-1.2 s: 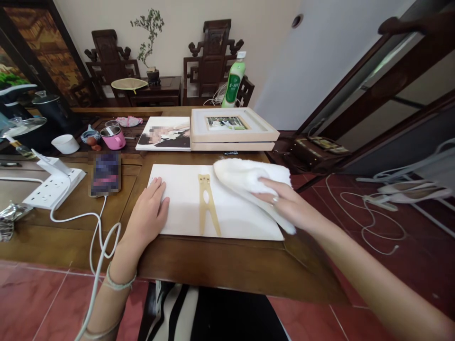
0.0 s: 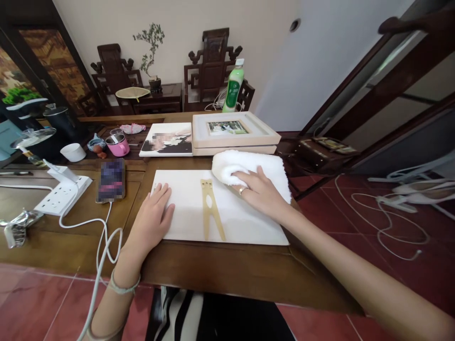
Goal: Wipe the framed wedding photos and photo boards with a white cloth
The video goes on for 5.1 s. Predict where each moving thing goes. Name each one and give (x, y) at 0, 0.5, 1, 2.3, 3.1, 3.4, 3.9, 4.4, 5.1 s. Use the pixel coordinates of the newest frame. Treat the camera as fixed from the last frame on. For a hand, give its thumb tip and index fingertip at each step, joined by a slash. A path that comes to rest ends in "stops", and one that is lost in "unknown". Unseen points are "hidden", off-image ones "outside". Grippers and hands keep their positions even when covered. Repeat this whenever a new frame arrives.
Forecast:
white fluffy cloth: (250, 170) (275, 231) (256, 173) (276, 216) (265, 207) (282, 245) (248, 175) (252, 233) (222, 189)
dark photo board with white back and stand: (215, 206) (206, 205) (216, 204) (210, 203) (205, 205) (211, 204) (214, 205) (208, 195) (216, 203)
right hand: (234, 185)/(225, 185) (276, 273)/(257, 275) (241, 193)/(227, 189) (280, 259)/(261, 261) (265, 246)/(247, 245) (307, 298)/(287, 306) (230, 192)/(217, 188) (275, 276)/(256, 282) (218, 228)/(194, 220)

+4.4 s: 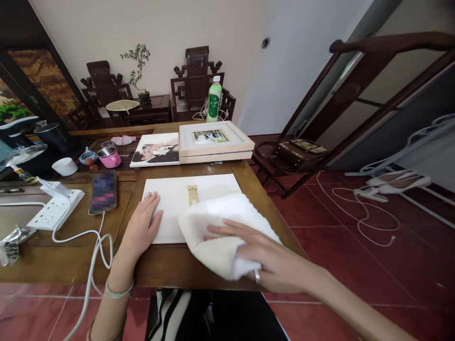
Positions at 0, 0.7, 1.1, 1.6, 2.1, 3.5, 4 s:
white fluffy cloth: (226, 230) (202, 195) (222, 197) (179, 201) (256, 197) (232, 193) (261, 212)
dark photo board with white back and stand: (192, 201) (199, 207) (193, 212) (211, 208) (201, 208) (187, 182) (210, 194)
left hand: (162, 211)/(162, 197) (162, 211)/(163, 197) (162, 211)/(162, 197) (142, 200)/(144, 185) (154, 208)/(148, 195) (137, 206)/(136, 176) (174, 226)/(178, 213)
right hand: (243, 264)/(229, 271) (199, 229)/(180, 223) (222, 219)/(204, 217) (176, 233)/(161, 231) (249, 216)/(240, 218) (238, 221)/(240, 234) (242, 170)/(236, 167)

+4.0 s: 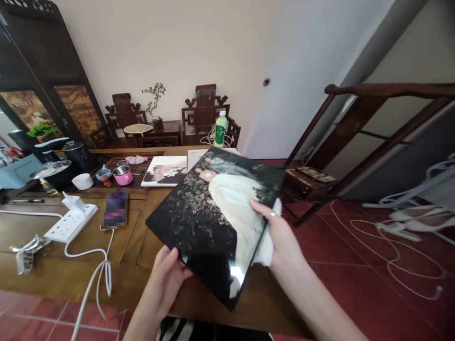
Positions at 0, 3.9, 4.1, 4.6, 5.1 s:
white fluffy cloth: (267, 242) (246, 243) stops
framed wedding photo of couple on lawn: (197, 155) (197, 155) (197, 155) (219, 161) (228, 157)
left hand: (183, 247)/(187, 235) (166, 175)/(168, 179) (168, 175)/(169, 178) (173, 177)/(172, 179) (200, 171)/(194, 172)
right hand: (246, 201)/(241, 197) (171, 187)/(169, 179) (179, 179)/(178, 171) (244, 169)/(249, 166) unknown

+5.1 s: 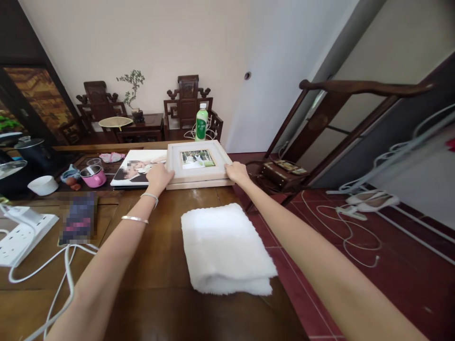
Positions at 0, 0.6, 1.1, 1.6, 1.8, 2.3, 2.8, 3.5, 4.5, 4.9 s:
white fluffy cloth: (225, 246) (225, 246) (240, 250) (285, 231) (280, 236) (245, 234) (244, 218) (222, 207) (211, 196) (227, 234)
framed wedding photo of couple on lawn: (198, 159) (204, 143) (177, 206) (150, 268) (166, 268) (171, 258) (170, 260) (175, 259) (175, 254) (171, 256)
left hand: (175, 172)/(169, 173) (163, 167)/(165, 167) unknown

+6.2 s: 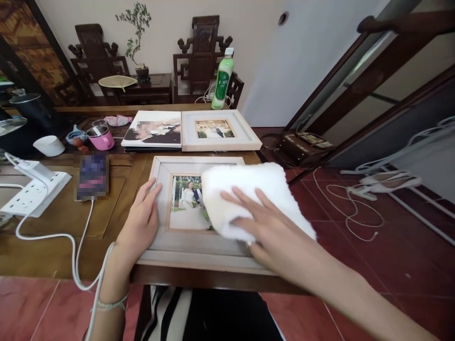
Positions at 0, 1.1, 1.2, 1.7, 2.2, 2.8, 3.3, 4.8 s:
white fluffy cloth: (252, 197) (244, 175) (239, 160) (260, 232) (242, 168) (249, 222) (240, 169) (253, 227)
framed wedding photo of couple on lawn: (199, 204) (199, 196) (198, 196) (195, 194) (199, 196) (193, 191) (197, 196) (192, 194)
right hand: (261, 237)/(229, 230) (238, 202)/(219, 188) (234, 183)/(217, 169) (273, 277)/(231, 274) (238, 192)/(218, 177) (255, 257)/(217, 256) (240, 195)/(218, 184) (285, 264)/(237, 260)

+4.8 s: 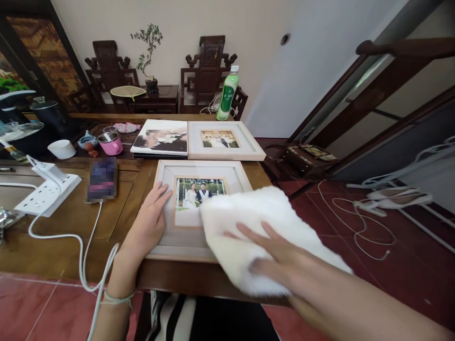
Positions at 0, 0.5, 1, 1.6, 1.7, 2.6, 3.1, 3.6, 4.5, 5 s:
white fluffy cloth: (259, 235) (248, 175) (268, 248) (238, 174) (244, 188) (238, 176) (242, 219) (238, 175) (238, 176) (241, 231)
right hand: (292, 272)/(244, 266) (263, 200)/(230, 197) (282, 284)/(252, 295) (241, 200)/(215, 192) (249, 218)/(217, 211) (239, 200)/(213, 192) (262, 257)/(216, 249) (240, 200)/(214, 193) (238, 200)/(213, 193) (273, 277)/(220, 270)

